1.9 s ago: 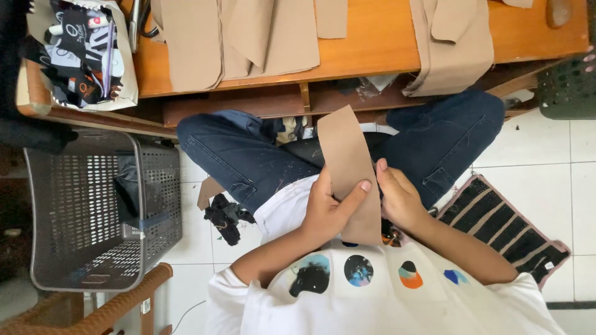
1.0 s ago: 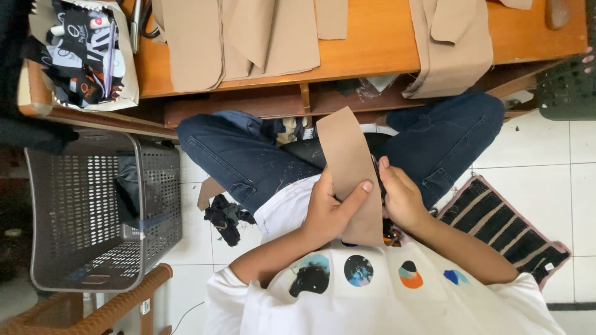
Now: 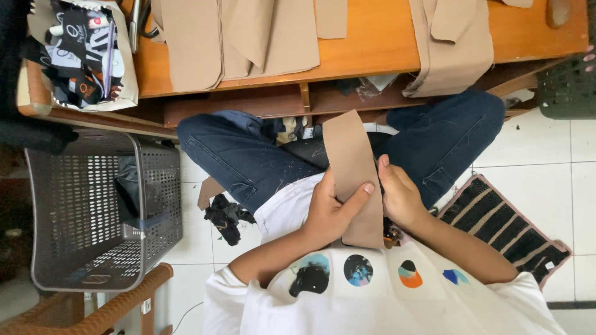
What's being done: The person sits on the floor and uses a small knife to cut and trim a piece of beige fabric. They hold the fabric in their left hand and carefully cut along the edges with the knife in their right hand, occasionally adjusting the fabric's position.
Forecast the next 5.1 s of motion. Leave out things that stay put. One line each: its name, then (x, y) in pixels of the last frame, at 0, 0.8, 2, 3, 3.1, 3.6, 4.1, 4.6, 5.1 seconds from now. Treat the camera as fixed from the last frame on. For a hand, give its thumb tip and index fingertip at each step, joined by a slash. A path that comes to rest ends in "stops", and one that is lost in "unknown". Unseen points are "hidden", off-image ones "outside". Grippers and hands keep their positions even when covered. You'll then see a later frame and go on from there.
beige fabric strip: (356, 177) (361, 192) (365, 193) (365, 194) (365, 194) (357, 189) (335, 173) (316, 165) (313, 167)
small black thread snips: hidden hidden hidden hidden hidden (383, 175) (378, 170) (371, 174) (367, 172)
left hand: (371, 180)/(362, 175) (357, 181)/(362, 194) (354, 170)/(366, 193) (357, 171)/(369, 191) (356, 171)/(367, 190) (339, 162)/(361, 145) (314, 155)/(336, 144) (294, 150)/(308, 130) (267, 145)/(260, 105)
right hand: (384, 152)/(378, 195) (385, 155)/(372, 197) (390, 158)/(380, 190) (387, 155)/(369, 194) (387, 155)/(368, 194) (392, 146)/(369, 178) (352, 179)/(359, 173) (347, 186)/(352, 183) (342, 184)/(347, 178)

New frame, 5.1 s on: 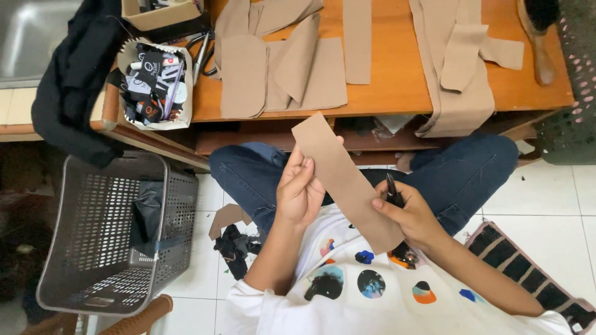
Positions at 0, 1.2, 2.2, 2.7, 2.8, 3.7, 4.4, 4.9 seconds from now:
beige fabric strip: (346, 183) (339, 185) (382, 77) (367, 16) (361, 15) (358, 21) (356, 22) (361, 21)
small black thread snips: (393, 192) (409, 186) (457, 22) outside outside outside stops
left hand: (311, 160)/(306, 129) (298, 160)/(298, 154) (335, 113)/(327, 105) (374, 60)/(368, 47) (371, 56)/(364, 43) (361, 61)/(360, 59) (362, 58)/(359, 60) (365, 61)/(365, 61)
right hand: (370, 202)/(374, 197) (384, 195)/(387, 180) (437, 25)/(439, 26) outside outside outside outside outside

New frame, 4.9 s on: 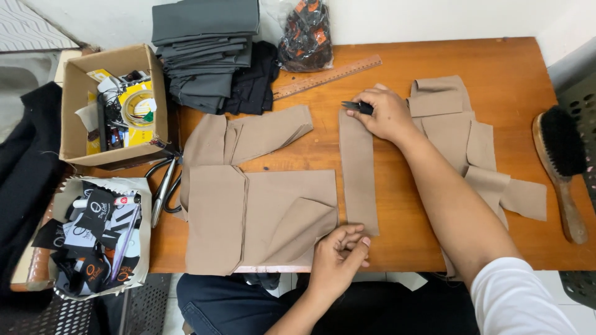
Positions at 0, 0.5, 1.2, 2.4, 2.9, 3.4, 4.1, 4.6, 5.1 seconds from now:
left hand: (367, 241)/(366, 228) (366, 239)/(363, 227) (363, 239)/(362, 227) (363, 239)/(363, 228) (364, 239)/(363, 228) (363, 239)/(363, 228) (364, 240)/(362, 227) (373, 245)/(361, 214) (377, 244)/(359, 218)

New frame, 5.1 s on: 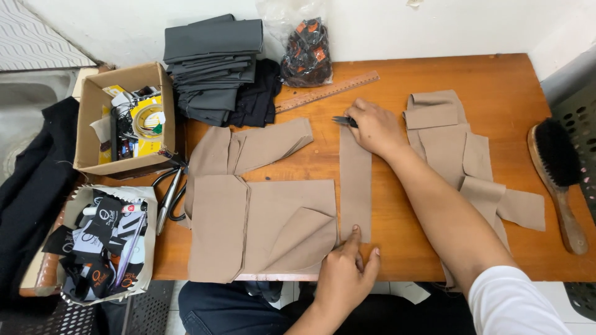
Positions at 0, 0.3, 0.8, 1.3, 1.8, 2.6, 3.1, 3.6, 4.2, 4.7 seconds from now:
small black thread snips: (346, 121) (374, 95) (478, 178) (535, 304) (511, 236) (524, 220) (357, 222) (359, 227) (420, 299) outside
beige fabric strip: (480, 177) (480, 177) (480, 177) (480, 177) (461, 206) (476, 184) (408, 201) (416, 208) (409, 216) outside
left hand: (376, 252)/(358, 227) (383, 258)/(356, 224) (336, 262)/(300, 230) outside (342, 326)/(344, 316) outside/(346, 322) (344, 333)/(341, 318) (348, 334)/(344, 320) outside/(318, 313) outside
right hand: (348, 124)/(350, 119) (376, 103)/(374, 96) (461, 175)/(473, 198) (502, 285)/(522, 313) (482, 232)/(506, 250) (512, 217)/(518, 232) (340, 223)/(347, 223) (377, 233)/(358, 223) (433, 304)/(429, 294) outside

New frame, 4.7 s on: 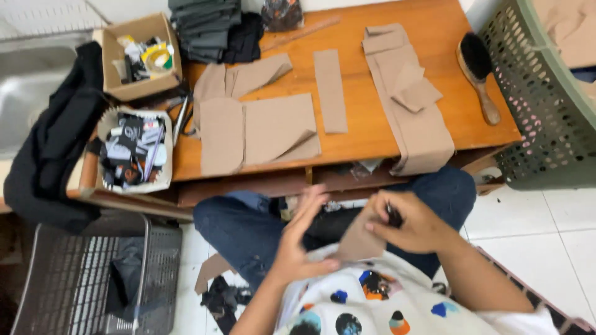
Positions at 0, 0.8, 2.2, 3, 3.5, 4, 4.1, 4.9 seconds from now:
small black thread snips: (393, 216) (421, 212) (424, 232) (479, 199) (427, 220) (414, 232) (416, 232) (410, 230)
beige fabric strip: (361, 237) (360, 241) (359, 254) (348, 247) (357, 252) (355, 254) (352, 251) (354, 258)
left hand: (339, 263)/(326, 197) (360, 231)/(368, 234) (345, 239)/(357, 242) (336, 236)/(339, 257) (337, 238)/(349, 243) (365, 238)/(362, 238) (361, 235)/(360, 235) (363, 245)/(360, 242)
right hand: (366, 225)/(389, 222) (376, 225)/(412, 225) (375, 245)/(418, 247) (433, 190)/(460, 207) (380, 233)/(422, 238) (371, 238)/(409, 249) (374, 237)/(409, 250) (369, 237)/(403, 246)

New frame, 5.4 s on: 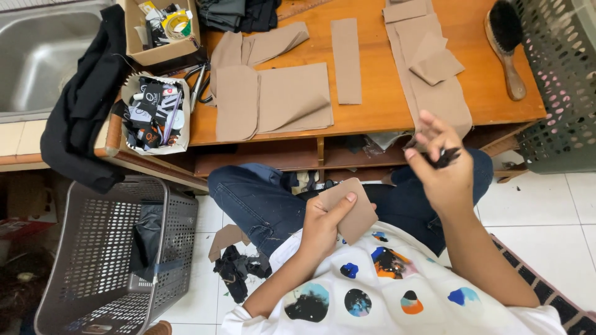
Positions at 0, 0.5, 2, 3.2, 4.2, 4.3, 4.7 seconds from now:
small black thread snips: (443, 158) (415, 173) (375, 216) (376, 221) stops
left hand: (364, 193)/(365, 195) (370, 202)/(373, 207) (361, 199)/(360, 201) (362, 200)/(363, 197) (366, 200)/(365, 201) stops
right hand: (411, 149)/(436, 165) (366, 182)/(407, 192) (378, 204)/(354, 224) (376, 202)/(365, 229) stops

